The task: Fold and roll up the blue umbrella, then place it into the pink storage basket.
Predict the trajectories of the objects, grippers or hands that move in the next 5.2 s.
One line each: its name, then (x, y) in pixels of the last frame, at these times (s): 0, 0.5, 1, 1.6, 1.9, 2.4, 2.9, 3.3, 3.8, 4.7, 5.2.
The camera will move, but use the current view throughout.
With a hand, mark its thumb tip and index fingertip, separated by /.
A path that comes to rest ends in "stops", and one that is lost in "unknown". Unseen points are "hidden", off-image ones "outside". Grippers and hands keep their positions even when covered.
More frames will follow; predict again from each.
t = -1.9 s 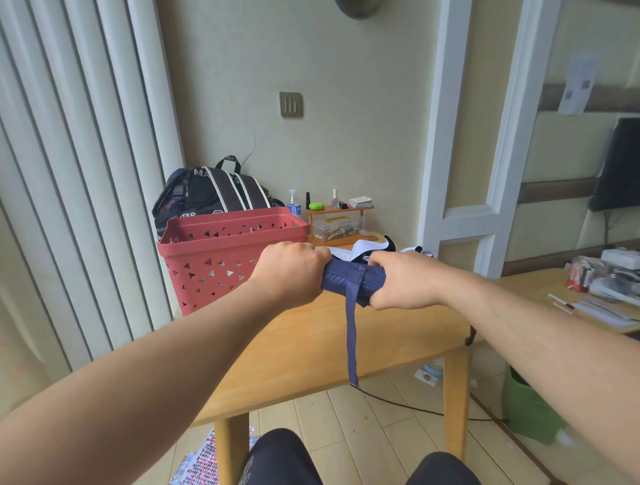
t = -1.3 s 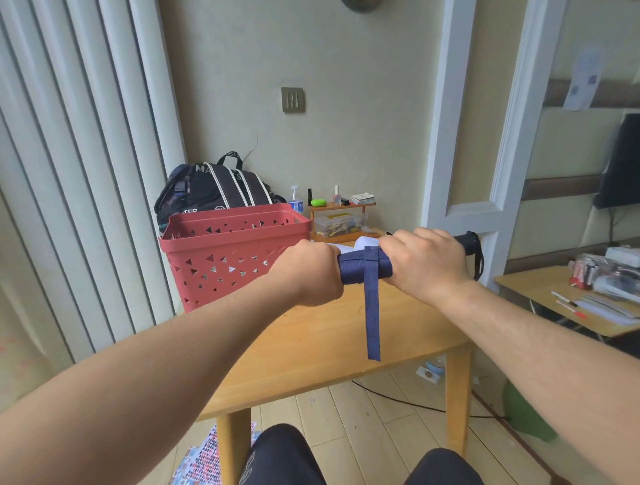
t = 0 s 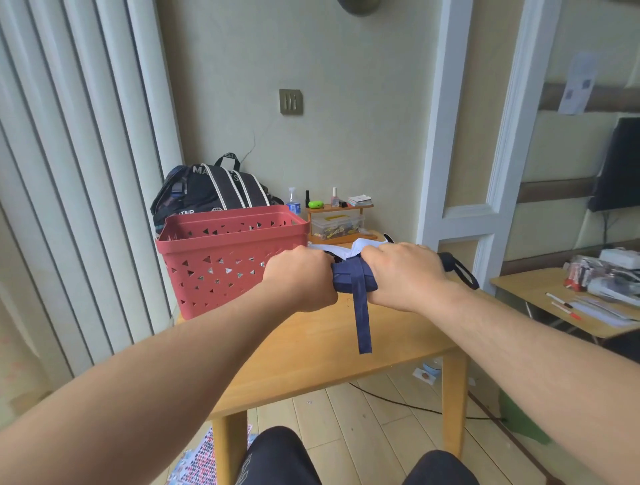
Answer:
blue folding umbrella: (357, 274) (368, 285) (375, 251) (371, 256) (358, 289) (351, 295) (362, 287) (365, 293) (366, 290) (339, 298) (317, 285)
left hand: (327, 286)/(324, 281) (345, 301)/(342, 273) (371, 299)/(386, 308) (345, 306)/(354, 309) (347, 303)/(350, 294) (335, 300)/(338, 288) (344, 283)/(339, 293) (352, 277)/(354, 273) (353, 278)/(343, 281) (337, 241)/(325, 241) (304, 231)/(295, 236)
right hand: (365, 285)/(373, 266) (384, 294)/(393, 286) (389, 261)/(395, 254) (386, 285)/(399, 264) (356, 319)/(367, 315) (342, 292)/(347, 309) (357, 304)/(358, 295) (355, 304)/(359, 304) (354, 299)/(355, 297) (331, 324)/(331, 320) (337, 308)/(334, 314)

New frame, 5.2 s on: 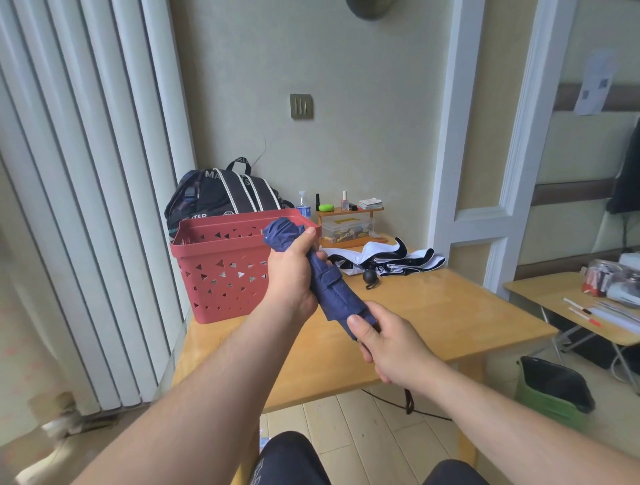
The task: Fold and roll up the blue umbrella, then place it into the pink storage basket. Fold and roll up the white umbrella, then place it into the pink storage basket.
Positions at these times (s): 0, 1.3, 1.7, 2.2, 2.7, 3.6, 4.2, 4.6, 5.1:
blue folding umbrella: (331, 290) (352, 290) (347, 292) (300, 214) (246, 206) (244, 249) stops
white folding umbrella with black lining: (380, 258) (380, 258) (380, 258) (380, 258) (380, 258) (380, 258) (380, 258) (370, 220) (385, 207)
left hand: (318, 235)/(308, 241) (320, 204)/(326, 219) (303, 212)/(310, 223) (247, 162)/(259, 177) (204, 228)/(203, 212) (192, 245)/(207, 253) (364, 265)/(373, 260) (346, 283)/(361, 281) (347, 284)/(362, 281)
right hand: (351, 313)/(348, 320) (376, 292)/(381, 363) (371, 293)/(372, 363) (339, 253)/(333, 241) (283, 208)/(285, 202) (270, 220)/(262, 225) (394, 260)/(388, 258) (363, 270)/(378, 271) (428, 245)/(432, 249)

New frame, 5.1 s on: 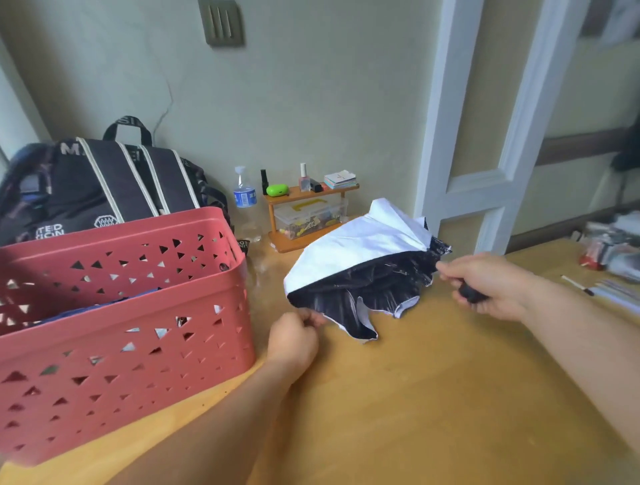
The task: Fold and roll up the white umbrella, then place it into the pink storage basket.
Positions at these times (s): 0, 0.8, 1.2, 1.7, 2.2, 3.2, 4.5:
white folding umbrella with black lining: (365, 265) (510, 436) (577, 357) (573, 297) (411, 391) (382, 338) (331, 361)
left hand: (304, 336)/(328, 329) (379, 218)/(386, 188) (293, 218)/(349, 248) (375, 179)/(382, 192) (344, 276)/(315, 312) (333, 357)/(331, 336) (345, 396)/(353, 386)
right hand: (435, 270)/(442, 279) (474, 322)/(486, 334) (510, 254)/(502, 268) (479, 281)/(480, 293) (441, 365)/(447, 382) (413, 321)/(403, 300) (376, 278)/(372, 239)

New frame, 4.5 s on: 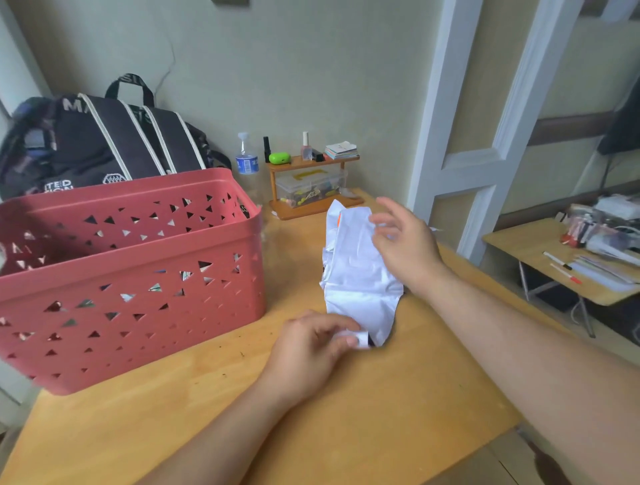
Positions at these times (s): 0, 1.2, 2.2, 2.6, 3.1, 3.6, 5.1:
white folding umbrella with black lining: (360, 270) (360, 276) (371, 271) (367, 304) (367, 328) (365, 318) (373, 340)
left hand: (351, 335)/(359, 326) (328, 314)/(335, 307) (348, 362)/(378, 296) (357, 381)/(382, 353) (384, 423)/(383, 390) (357, 423)/(370, 383) (342, 410)/(348, 403)
right hand: (380, 235)/(378, 199) (401, 323)/(398, 267) (407, 278)/(405, 275) (390, 310)/(386, 297) (396, 354)/(364, 340) (381, 319)/(369, 306) (388, 391)/(381, 361)

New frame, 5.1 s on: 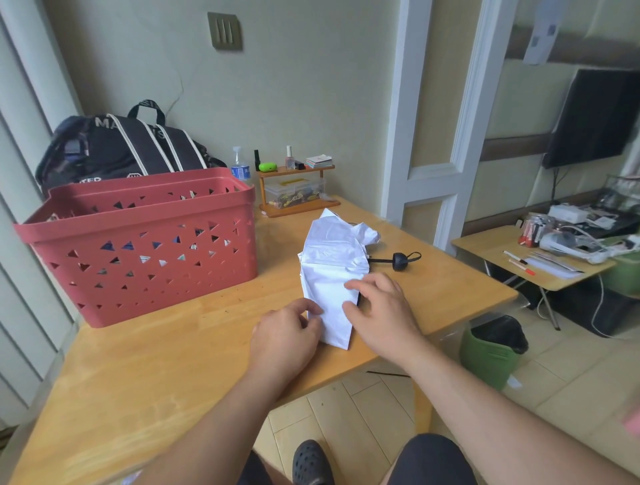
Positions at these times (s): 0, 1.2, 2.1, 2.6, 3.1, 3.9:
left hand: (314, 316)/(319, 314) (335, 320)/(322, 276) (338, 318)/(332, 276) (320, 275)/(320, 275) (327, 229)/(315, 239) (320, 275)/(317, 272)
right hand: (347, 302)/(343, 286) (335, 312)/(329, 289) (329, 313)/(334, 288) (326, 341)/(326, 298) (350, 297)/(344, 282) (332, 280)/(348, 252)

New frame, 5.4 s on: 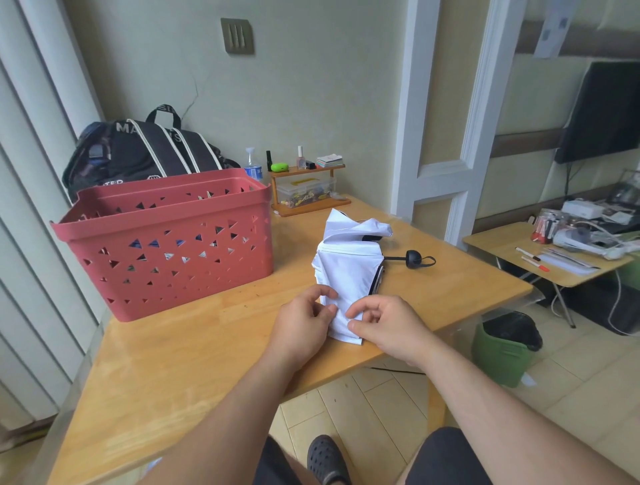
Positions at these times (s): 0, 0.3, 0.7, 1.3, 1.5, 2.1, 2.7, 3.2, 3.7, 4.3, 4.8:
left hand: (330, 307)/(338, 298) (335, 310)/(339, 303) (341, 321)/(340, 314) (351, 286)/(347, 268) (355, 302)/(344, 273) (349, 337)/(361, 301) (355, 322)/(369, 305) (349, 344)/(360, 337) (345, 241)/(344, 227) (327, 228)/(327, 233) (327, 230)/(330, 238)
right hand: (350, 324)/(347, 320) (359, 323)/(349, 326) (346, 298)/(345, 273) (362, 291)/(364, 273) (364, 290)/(366, 274) (368, 281)/(355, 276) (370, 280)/(356, 274) (343, 286)/(342, 273) (338, 302)/(339, 275) stops

